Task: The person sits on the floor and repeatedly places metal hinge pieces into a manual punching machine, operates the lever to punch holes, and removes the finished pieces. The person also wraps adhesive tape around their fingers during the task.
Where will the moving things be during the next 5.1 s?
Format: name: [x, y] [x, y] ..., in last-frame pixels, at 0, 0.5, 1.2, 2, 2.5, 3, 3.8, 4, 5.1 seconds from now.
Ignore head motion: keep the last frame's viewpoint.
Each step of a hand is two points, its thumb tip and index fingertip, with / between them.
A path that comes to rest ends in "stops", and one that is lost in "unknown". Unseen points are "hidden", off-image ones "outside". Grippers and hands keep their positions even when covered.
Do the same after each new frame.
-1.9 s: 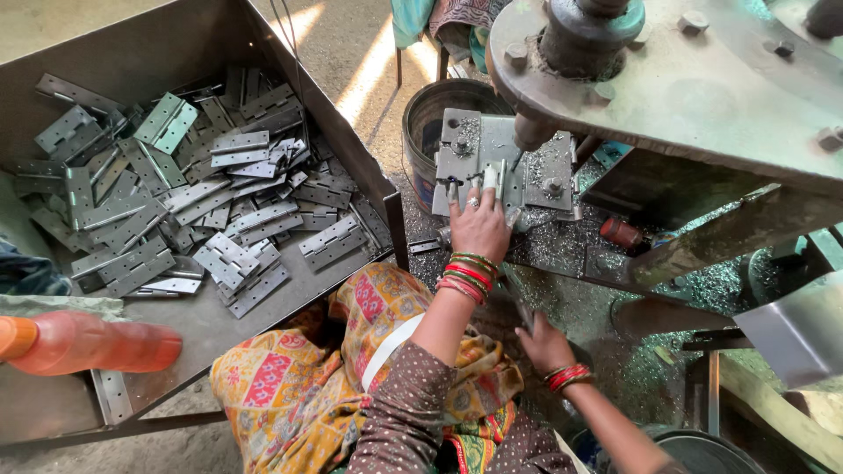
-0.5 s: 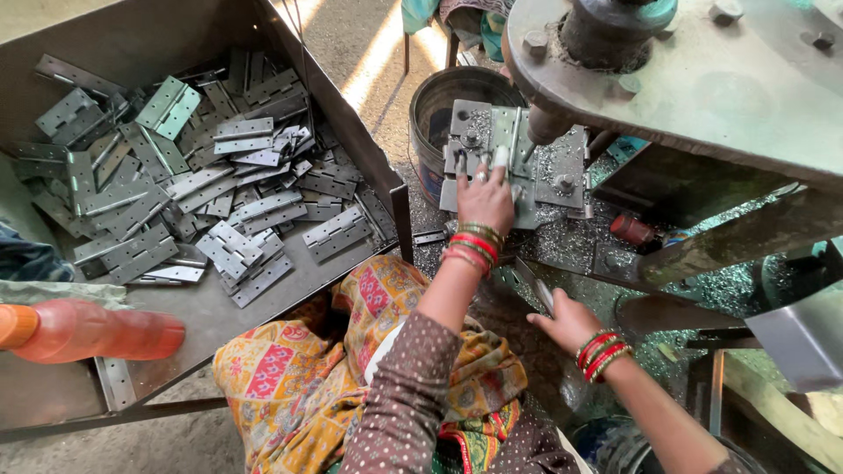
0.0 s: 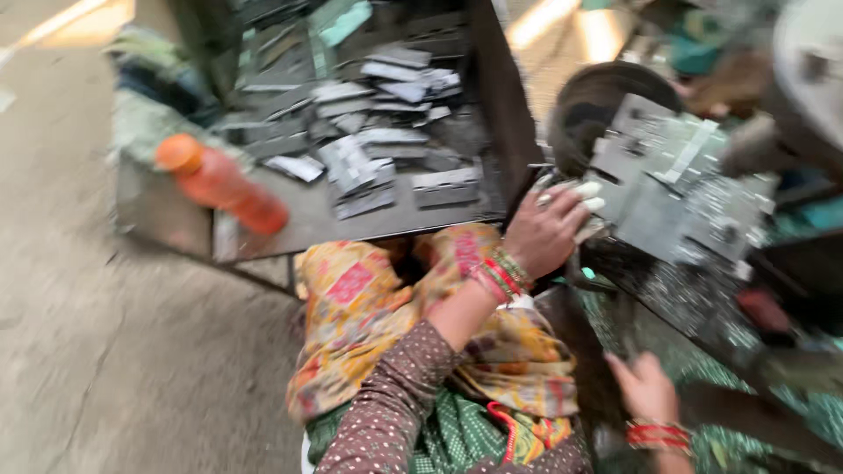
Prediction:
metal machine lever handle: [624, 334] [653, 347] [664, 341] [650, 338] [633, 329] [626, 336] [613, 339] [623, 338] [630, 325]
steel butt hinge: [345, 165] [336, 183] [343, 176] [359, 163] [621, 220] [666, 205] [668, 181] [677, 175] [687, 150]
left hand: [584, 224]/[583, 205] [380, 211]/[345, 189] [363, 195]/[332, 197] [354, 176]/[343, 170] [616, 263]/[611, 257] [621, 246]/[623, 235] [638, 223]/[634, 214] [637, 226]/[632, 220] [642, 197]/[641, 198]
right hand: [611, 356]/[638, 370] [634, 369]/[654, 363] [644, 359]/[662, 358] [631, 351]/[647, 357] [616, 346]/[640, 356] [611, 351]/[639, 356] [601, 349]/[623, 352] [604, 352]/[634, 362] [613, 349]/[639, 354]

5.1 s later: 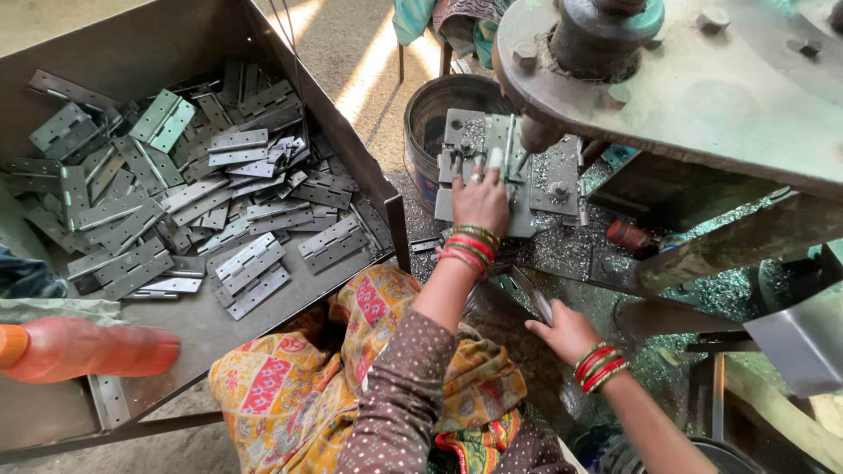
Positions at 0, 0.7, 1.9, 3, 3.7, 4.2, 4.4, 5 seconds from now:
metal machine lever handle: [537, 300] [536, 300] [539, 302] [539, 310] [532, 310] [533, 306] [527, 327] [550, 316]
steel butt hinge: [507, 146] [509, 225] [512, 206] [513, 189] [509, 158] [509, 146] [505, 154] [503, 144]
left hand: [496, 192]/[497, 192] [496, 263]/[494, 244] [531, 240]/[503, 209] [507, 222]/[503, 212] [505, 199]/[503, 194] [500, 202]/[499, 198] [505, 209]/[502, 203] [273, 273]/[253, 261]
right hand: [531, 328]/[554, 322] [535, 313]/[548, 303] [544, 314]/[553, 303] [533, 328]/[556, 324] [525, 333]/[549, 336] [530, 332]/[553, 328] [521, 342]/[538, 334] [538, 338]/[559, 339]

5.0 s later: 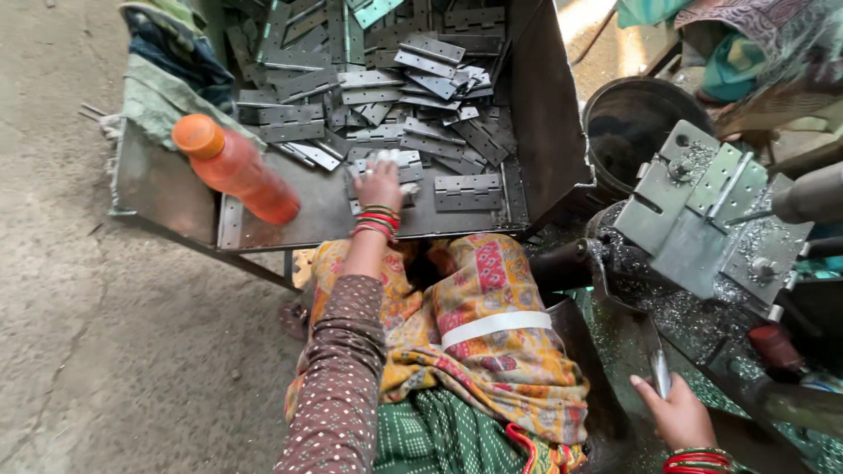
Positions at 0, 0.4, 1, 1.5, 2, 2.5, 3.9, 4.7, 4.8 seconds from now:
metal machine lever handle: [657, 363] [661, 355] [652, 344] [640, 342] [623, 346] [626, 349] [616, 357] [644, 347] [645, 349]
steel butt hinge: [391, 167] [388, 155] [669, 202] [724, 231] [734, 221] [731, 208] [730, 181] [728, 278] [729, 245]
left hand: [406, 184]/[394, 165] [388, 168]/[389, 165] [600, 199]/[626, 184] [682, 269]/[668, 248] [678, 256]/[677, 238] [672, 257]/[672, 243] [684, 221]/[682, 215] [699, 290]/[700, 278] [708, 270]/[700, 270]
right hand: [633, 377]/[652, 389] [639, 370]/[653, 378] [633, 360]/[657, 370] [622, 355]/[646, 366] [608, 360]/[629, 365] [604, 360]/[628, 360] [606, 365]/[627, 368] [625, 360]/[650, 370] [624, 360]/[649, 372]

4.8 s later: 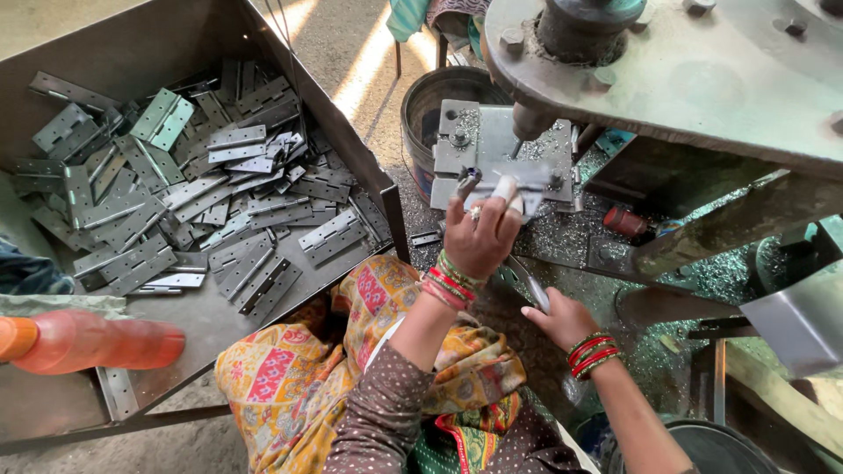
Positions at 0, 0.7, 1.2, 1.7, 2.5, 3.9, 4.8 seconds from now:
steel butt hinge: [515, 184] [507, 186] [510, 180] [510, 172] [509, 141] [491, 121] [491, 121]
steel butt hinge: [269, 287] [269, 287] [269, 287] [269, 287] [269, 287] [240, 295] [480, 186]
left hand: [513, 210]/[508, 213] [509, 216]/[497, 203] [501, 212]/[497, 198] [504, 214]/[501, 202] [501, 190]/[502, 187] [238, 290]/[231, 286] [490, 221]/[483, 193]

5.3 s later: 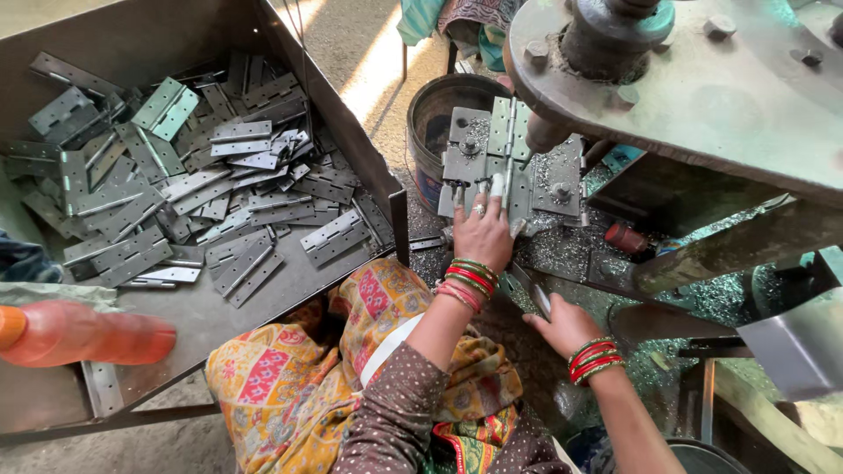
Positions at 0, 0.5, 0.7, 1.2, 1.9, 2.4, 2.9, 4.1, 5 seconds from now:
metal machine lever handle: [537, 295] [536, 305] [524, 315] [529, 311] [522, 306] [540, 294] [531, 302] [532, 297] [532, 308]
steel butt hinge: [508, 188] [509, 186] [507, 163] [513, 150] [509, 132] [520, 217] [484, 186] [506, 177] [512, 149]
left hand: [511, 221]/[499, 209] [504, 220]/[500, 204] [506, 209]/[500, 200] [505, 197]/[503, 191] [495, 188]/[496, 187] [508, 241]/[509, 228] [510, 214]/[507, 196] [502, 215]/[497, 202] [502, 204]/[503, 196]
right hand: [528, 319]/[555, 313] [528, 324]/[550, 318] [520, 327]/[539, 319] [520, 328]/[540, 319] [513, 330]/[534, 323] [528, 315]/[553, 310] [521, 320]/[545, 315] stops

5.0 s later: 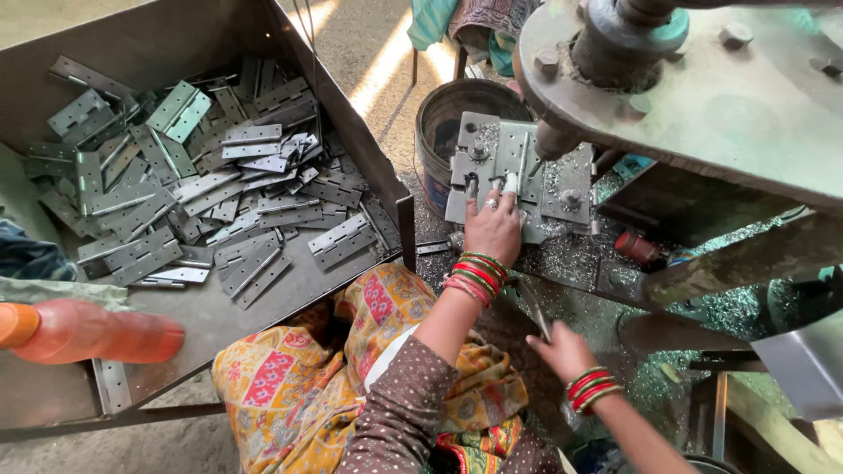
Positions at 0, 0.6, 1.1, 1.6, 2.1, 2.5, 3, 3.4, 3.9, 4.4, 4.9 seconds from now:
metal machine lever handle: [541, 320] [548, 323] [563, 309] [558, 306] [539, 309] [542, 310] [544, 308] [542, 308] [538, 310] [541, 301] [541, 297]
steel butt hinge: [257, 274] [257, 274] [263, 278] [283, 267] [291, 269] [483, 206] [518, 203] [515, 196] [514, 192] [513, 174] [517, 161]
left hand: [511, 215]/[512, 207] [440, 248]/[440, 233] [275, 290]/[230, 271] [278, 285]/[249, 262] [282, 272]/[266, 256] [467, 216]/[447, 194] [524, 239]/[506, 219] [512, 237]/[502, 223] [507, 226]/[503, 212] [505, 210]/[503, 201] [507, 206]/[508, 201]
right hand: [530, 336]/[553, 334] [543, 344]/[567, 357] [564, 325]/[580, 312] [552, 316]/[569, 308] [535, 323]/[550, 311] [534, 322]/[550, 306] [535, 323]/[553, 305] [533, 324]/[552, 307] [534, 332]/[557, 329] [531, 324]/[556, 322] [534, 326]/[560, 320]

